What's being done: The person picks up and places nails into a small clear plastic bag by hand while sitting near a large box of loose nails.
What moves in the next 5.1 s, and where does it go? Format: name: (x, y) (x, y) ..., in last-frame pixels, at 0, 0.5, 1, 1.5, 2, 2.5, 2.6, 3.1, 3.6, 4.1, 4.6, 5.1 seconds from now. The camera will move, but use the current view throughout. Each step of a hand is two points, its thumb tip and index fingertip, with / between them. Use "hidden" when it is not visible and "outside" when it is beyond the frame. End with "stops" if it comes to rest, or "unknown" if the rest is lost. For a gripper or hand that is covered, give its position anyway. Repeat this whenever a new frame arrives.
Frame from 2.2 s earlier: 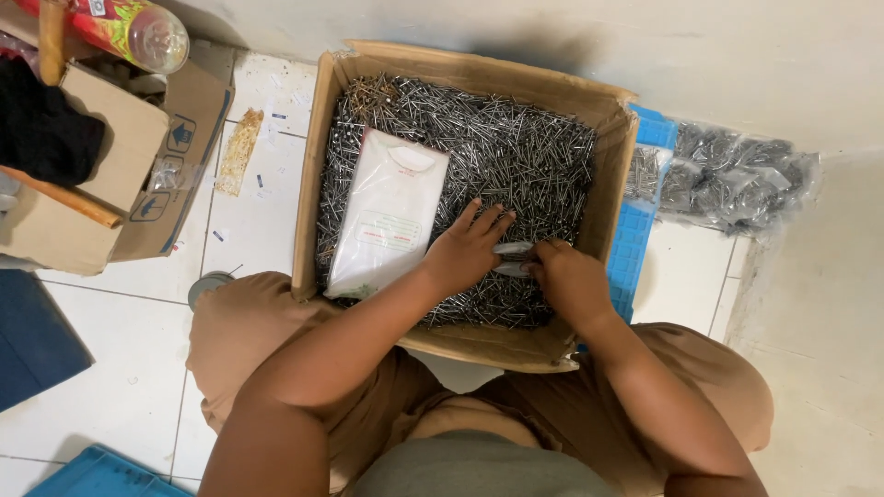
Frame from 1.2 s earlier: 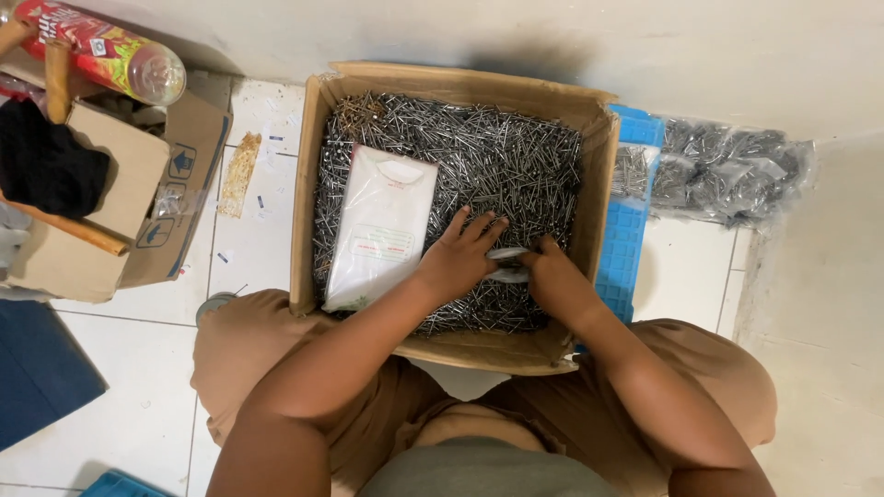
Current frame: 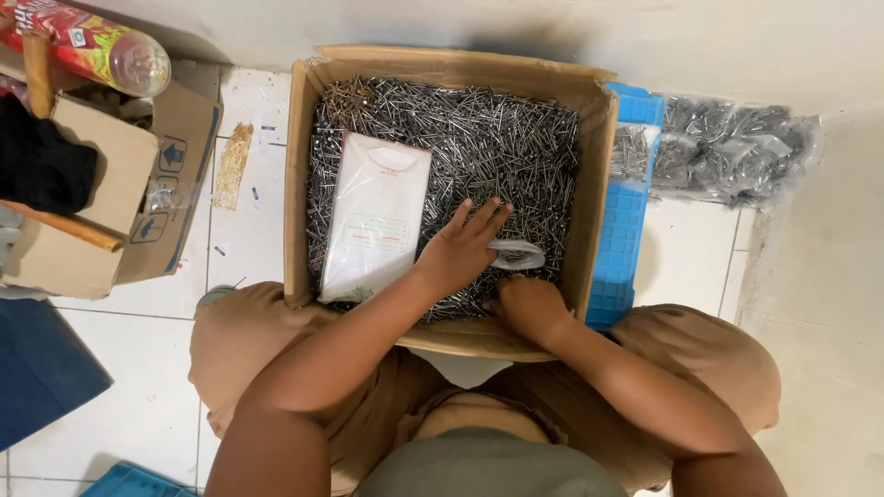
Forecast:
right hand: (499, 306)/(509, 296) (515, 295)/(520, 298) (532, 268)/(526, 260) (524, 263)/(526, 252) (515, 304)/(517, 299) (515, 302)/(519, 306) (519, 302)/(518, 305) (524, 300)/(518, 292) (524, 262)/(523, 257) (525, 258)/(527, 253) (528, 254)/(529, 251) (524, 307)/(508, 294)

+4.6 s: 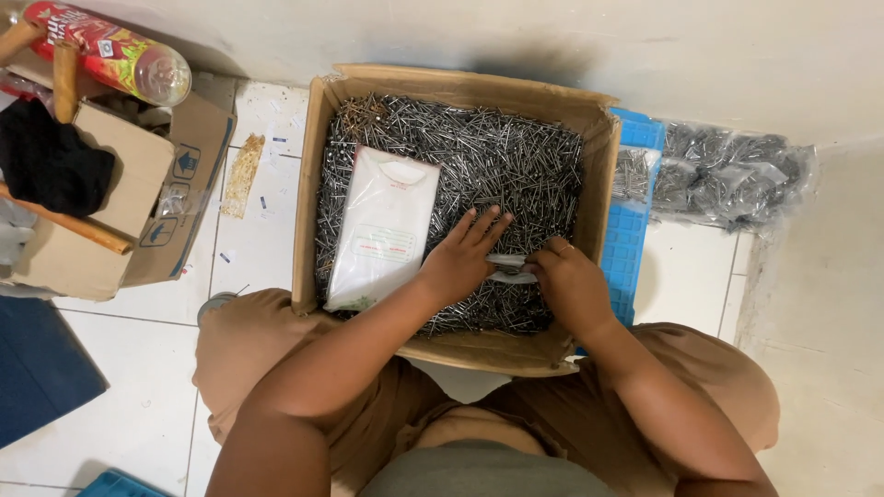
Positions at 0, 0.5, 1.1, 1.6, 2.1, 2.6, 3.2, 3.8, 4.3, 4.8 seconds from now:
right hand: (531, 269)/(532, 266) (527, 321)/(511, 308) (544, 310)/(532, 309) (539, 286)/(533, 278) (534, 277)/(529, 266) (534, 278)/(525, 268) (534, 285)/(526, 274) (535, 282)/(527, 276) (532, 274)/(519, 250) (525, 285)/(515, 277)

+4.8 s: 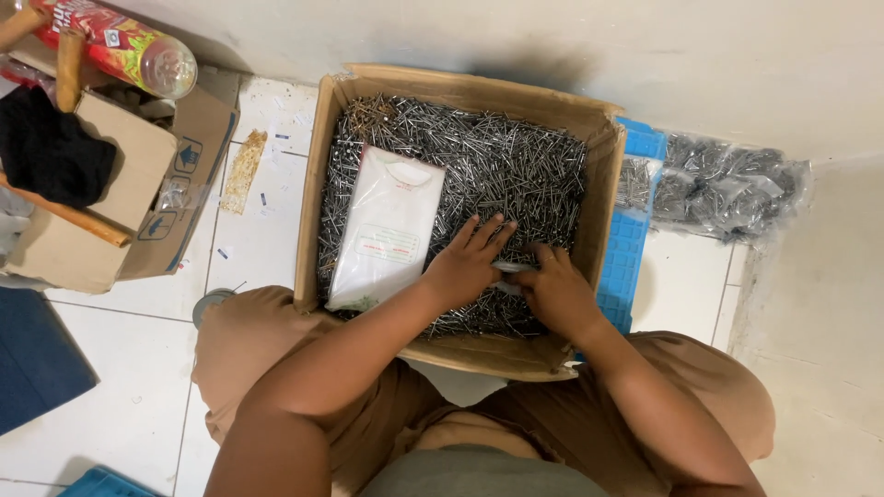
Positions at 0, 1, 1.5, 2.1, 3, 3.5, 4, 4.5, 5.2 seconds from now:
small bunch of nails: hidden hidden hidden hidden hidden hidden (531, 308) (533, 278) (531, 272)
right hand: (526, 290)/(517, 282) (526, 319)/(523, 320) (540, 307)/(534, 301) (534, 279)/(530, 272) (520, 325)/(512, 317) (522, 324)/(519, 328) (535, 318)/(527, 308) (541, 287)/(536, 276) (539, 282)/(534, 272)

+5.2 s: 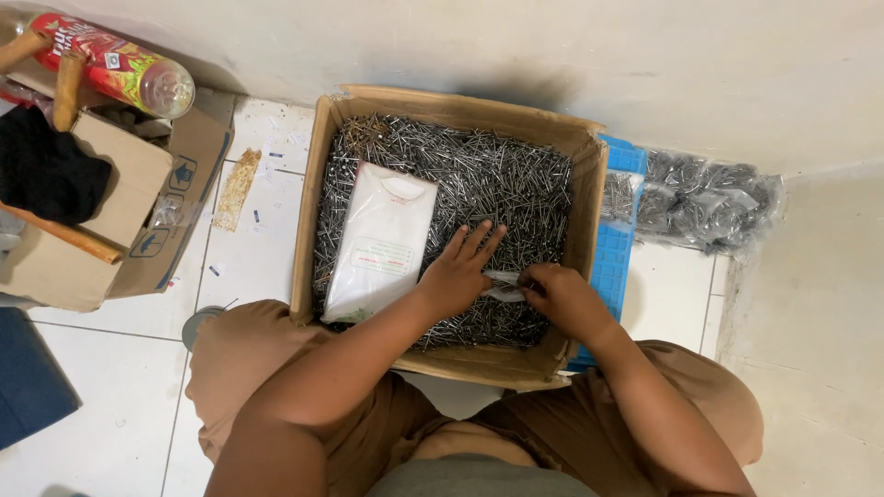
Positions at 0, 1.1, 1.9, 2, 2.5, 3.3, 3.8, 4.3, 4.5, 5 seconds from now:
right hand: (528, 293)/(522, 285) (528, 290)/(518, 282) (514, 337)/(505, 322) (519, 332)/(512, 325) (528, 335)/(505, 314) (534, 278)/(520, 258) (537, 279)/(522, 275) (531, 298)/(527, 287) (527, 296)/(520, 288) (525, 296)/(517, 289)

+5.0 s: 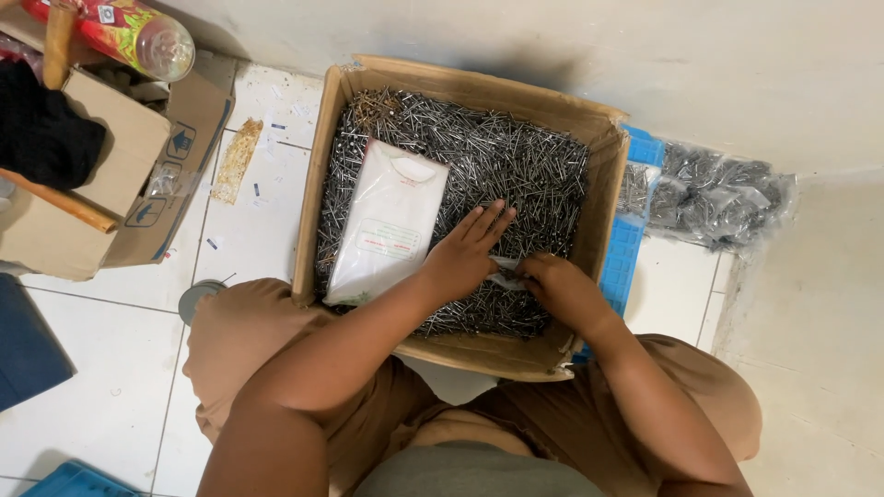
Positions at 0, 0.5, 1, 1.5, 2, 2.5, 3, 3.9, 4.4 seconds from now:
right hand: (529, 285)/(522, 277) (532, 275)/(522, 250) (542, 261)/(534, 248) (545, 255)/(542, 238) (545, 257)/(531, 241) (524, 273)/(514, 262) (534, 268)/(520, 255) (515, 308)/(507, 300) (511, 308)/(504, 303)

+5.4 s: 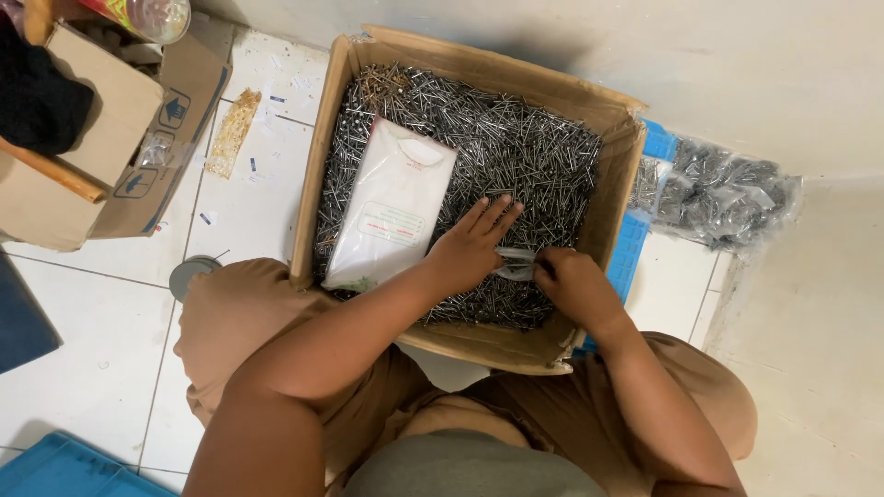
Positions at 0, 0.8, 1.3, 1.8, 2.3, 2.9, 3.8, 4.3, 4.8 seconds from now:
small bunch of nails: hidden hidden hidden hidden (530, 301) (531, 274) (526, 257) (523, 258) (518, 260)
left hand: (489, 255)/(487, 252) (487, 256)/(486, 253) (489, 257)/(489, 255) (487, 260)/(487, 257) (487, 258)/(485, 254) (478, 262)/(485, 252) (482, 272)/(487, 266) stops
right hand: (537, 273)/(537, 263) (511, 318)/(512, 312) (511, 316)/(510, 321) (510, 313)/(510, 320) (536, 312)/(533, 303) (537, 285)/(526, 275) (530, 264)/(525, 250) (528, 267)/(523, 249) (526, 270)/(522, 259)

